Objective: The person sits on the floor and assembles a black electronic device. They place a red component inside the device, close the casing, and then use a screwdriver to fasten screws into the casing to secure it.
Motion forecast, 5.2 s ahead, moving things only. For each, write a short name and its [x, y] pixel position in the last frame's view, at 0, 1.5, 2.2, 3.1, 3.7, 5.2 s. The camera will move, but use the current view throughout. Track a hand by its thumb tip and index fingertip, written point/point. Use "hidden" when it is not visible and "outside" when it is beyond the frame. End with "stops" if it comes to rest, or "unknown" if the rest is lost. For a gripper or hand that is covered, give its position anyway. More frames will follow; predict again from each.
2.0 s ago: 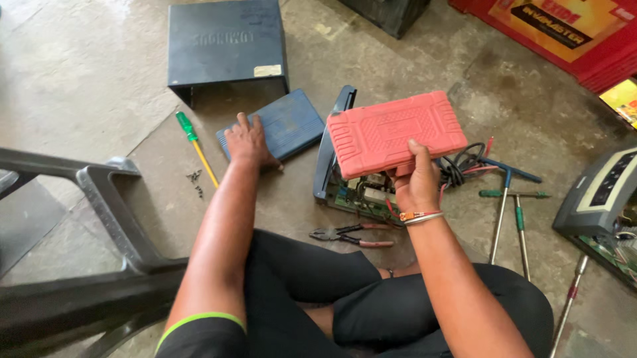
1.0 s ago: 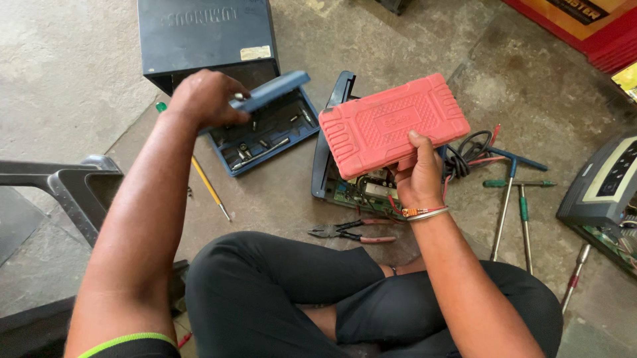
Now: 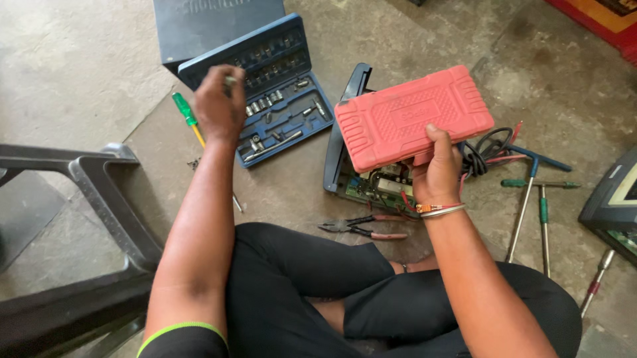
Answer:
red plastic tool case: [414, 117] [416, 125] [279, 114] [280, 115] [291, 122] outside
blue socket set case: [267, 97] [277, 115] [315, 127] [315, 127] [307, 138] [596, 212]
left hand: [240, 72]/[234, 73] [289, 128]/[271, 111] [244, 126]/[250, 125] [267, 133]/[218, 112] [246, 114]/[213, 105] [314, 200]/[310, 176]
right hand: [434, 130]/[429, 118] [433, 141]/[432, 129] [401, 149]/[392, 139] [282, 141]/[284, 137] [286, 136]/[288, 139] outside

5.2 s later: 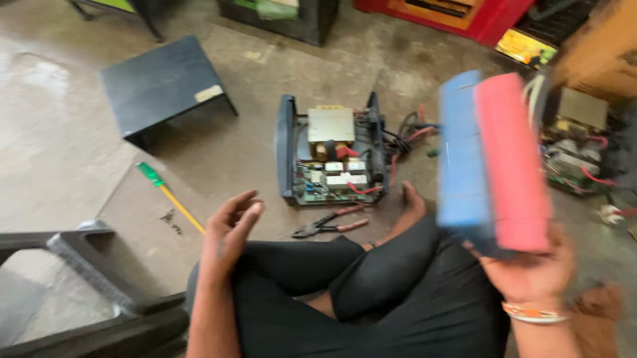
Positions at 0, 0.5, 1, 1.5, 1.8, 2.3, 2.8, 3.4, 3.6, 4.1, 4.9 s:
red plastic tool case: [512, 161] hidden hidden hidden hidden hidden [544, 246] stops
blue socket set case: [463, 159] [582, 310] hidden hidden hidden hidden hidden hidden hidden hidden hidden
dark metal inverter cover: [164, 87] [164, 87] [164, 87] [164, 87] [164, 87] [164, 87] [173, 97] [312, 94] [440, 109] [387, 111] [353, 113]
inverter chassis with transformer and circuit board: [331, 149] [331, 149] [340, 162] [332, 149] [329, 148] [328, 140] [319, 135] [260, 144] stops
left hand: [258, 207]/[254, 192] [234, 210]/[229, 197] [307, 169]/[273, 160] [288, 159]/[280, 164] [283, 159]/[274, 159] [232, 119]/[239, 137] [171, 108]/[180, 106] [382, 153]/[398, 132] [445, 236]/[426, 196] [337, 187]/[323, 165] [315, 166]/[306, 168]
right hand: [560, 222]/[523, 188] [532, 210]/[510, 190] [495, 197]/[491, 184] [380, 143]/[386, 145] [381, 143]/[385, 145] [379, 139]/[380, 123] [373, 135]/[371, 119] [437, 105]/[408, 100] [523, 84]/[493, 66] [443, 72]/[430, 70] [407, 76]/[402, 79]

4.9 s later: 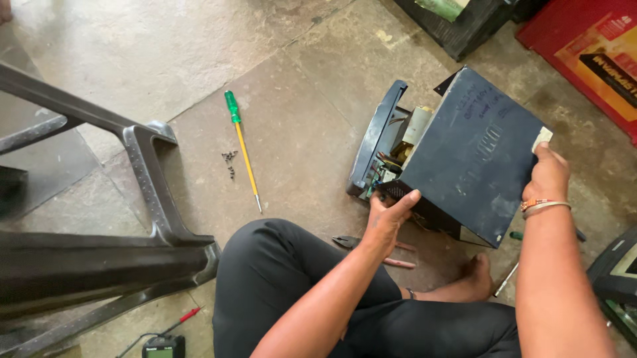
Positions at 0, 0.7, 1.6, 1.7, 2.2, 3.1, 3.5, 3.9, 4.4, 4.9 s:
dark metal inverter cover: [476, 157] [437, 156] [462, 152] [468, 158] [493, 156] [487, 153] [498, 148] [504, 157] stops
left hand: [413, 195]/[390, 185] [355, 191]/[375, 202] [379, 193]/[390, 196] [393, 195]/[398, 198] [450, 228]/[447, 216] [434, 223]/[435, 208] [418, 232]/[407, 205] [389, 221]/[379, 213] [402, 223]/[401, 213] [410, 225]/[402, 217]
right hand: [540, 141]/[530, 140] [490, 145]/[489, 152] [436, 240]/[431, 244] [416, 242]/[411, 241] [442, 228]/[420, 216] [474, 234]/[484, 236] [495, 194]/[522, 168] [489, 206]/[517, 177] stops

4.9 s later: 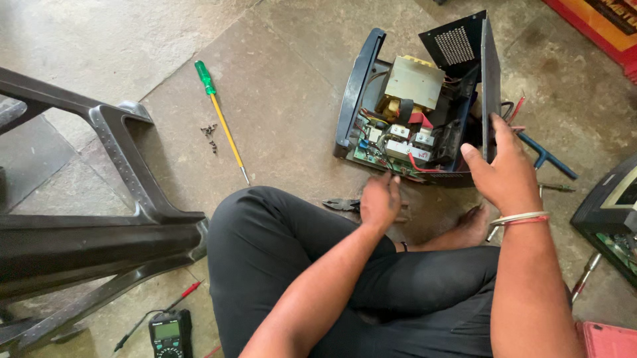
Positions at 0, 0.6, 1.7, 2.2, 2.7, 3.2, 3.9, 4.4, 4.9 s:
dark metal inverter cover: [485, 92] [483, 90] [482, 93] [472, 93] [464, 98] [441, 95] [405, 94] stops
left hand: [398, 178]/[390, 172] [389, 169]/[384, 169] [392, 168]/[388, 165] [428, 193]/[394, 165] [441, 166]/[378, 154] [390, 137]/[359, 142] [356, 131]/[346, 147] [358, 133]/[359, 141] [361, 134]/[361, 149]
right hand: [467, 148]/[498, 114] [464, 149]/[495, 115] [461, 150]/[494, 115] [433, 146]/[473, 115] [492, 124]/[496, 150] [478, 119]/[483, 133] [445, 117]/[449, 112] [447, 119]/[456, 109] [449, 118]/[463, 109]

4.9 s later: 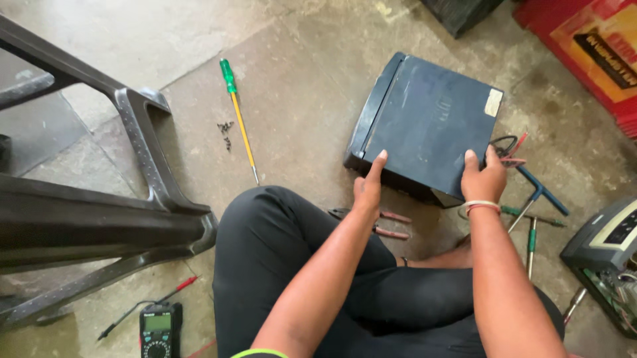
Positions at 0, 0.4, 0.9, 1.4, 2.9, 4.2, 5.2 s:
dark metal inverter cover: [432, 124] [430, 127] [435, 130] [434, 127] [433, 137] [440, 134] [433, 133]
inverter chassis with transformer and circuit board: [373, 111] [373, 111] [373, 111] [373, 111] [373, 111] [387, 110] [383, 109]
left hand: [384, 155]/[380, 169] [375, 155]/[356, 160] [383, 161]/[373, 163] [380, 157]/[367, 163] [411, 312]/[425, 300] [366, 149]/[363, 150] [371, 161]/[356, 130]
right hand: [469, 150]/[483, 143] [467, 151]/[484, 151] [477, 157]/[489, 153] [476, 155]/[482, 153] [457, 168]/[475, 165] [467, 164]/[486, 178] [447, 164]/[487, 158]

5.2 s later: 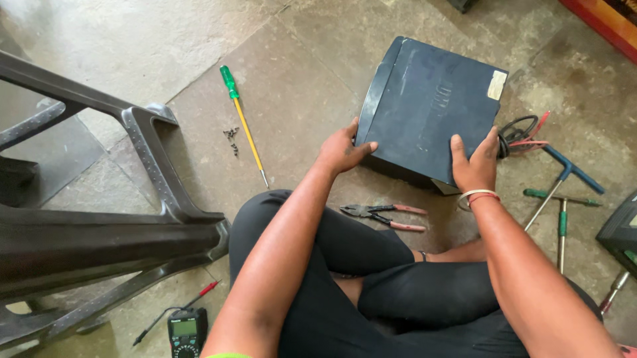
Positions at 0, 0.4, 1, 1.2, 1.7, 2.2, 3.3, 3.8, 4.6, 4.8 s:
dark metal inverter cover: [435, 111] [428, 108] [415, 115] [412, 114] [419, 119] [417, 127] [450, 118] [438, 93] [409, 57] [409, 57]
inverter chassis with transformer and circuit board: [378, 94] [374, 89] [363, 105] [361, 105] [366, 111] [367, 118] [390, 99] [378, 88] [364, 47] [364, 47]
left hand: [373, 149]/[356, 119] [380, 132]/[357, 109] [381, 94]/[369, 70] [376, 73]/[372, 71] [380, 71]/[383, 78] [375, 70]/[384, 84] [400, 178]/[355, 125] [378, 122]/[365, 130] [233, 155]/[216, 134] [236, 143]/[228, 137]
right hand: [454, 141]/[496, 130] [450, 123]/[493, 110] [460, 94]/[470, 92] [458, 95]/[467, 93] [469, 95]/[468, 106] [467, 100]/[473, 113] [469, 155]/[496, 143] [470, 109]/[508, 88] [406, 148]/[377, 114] [446, 120]/[413, 95]

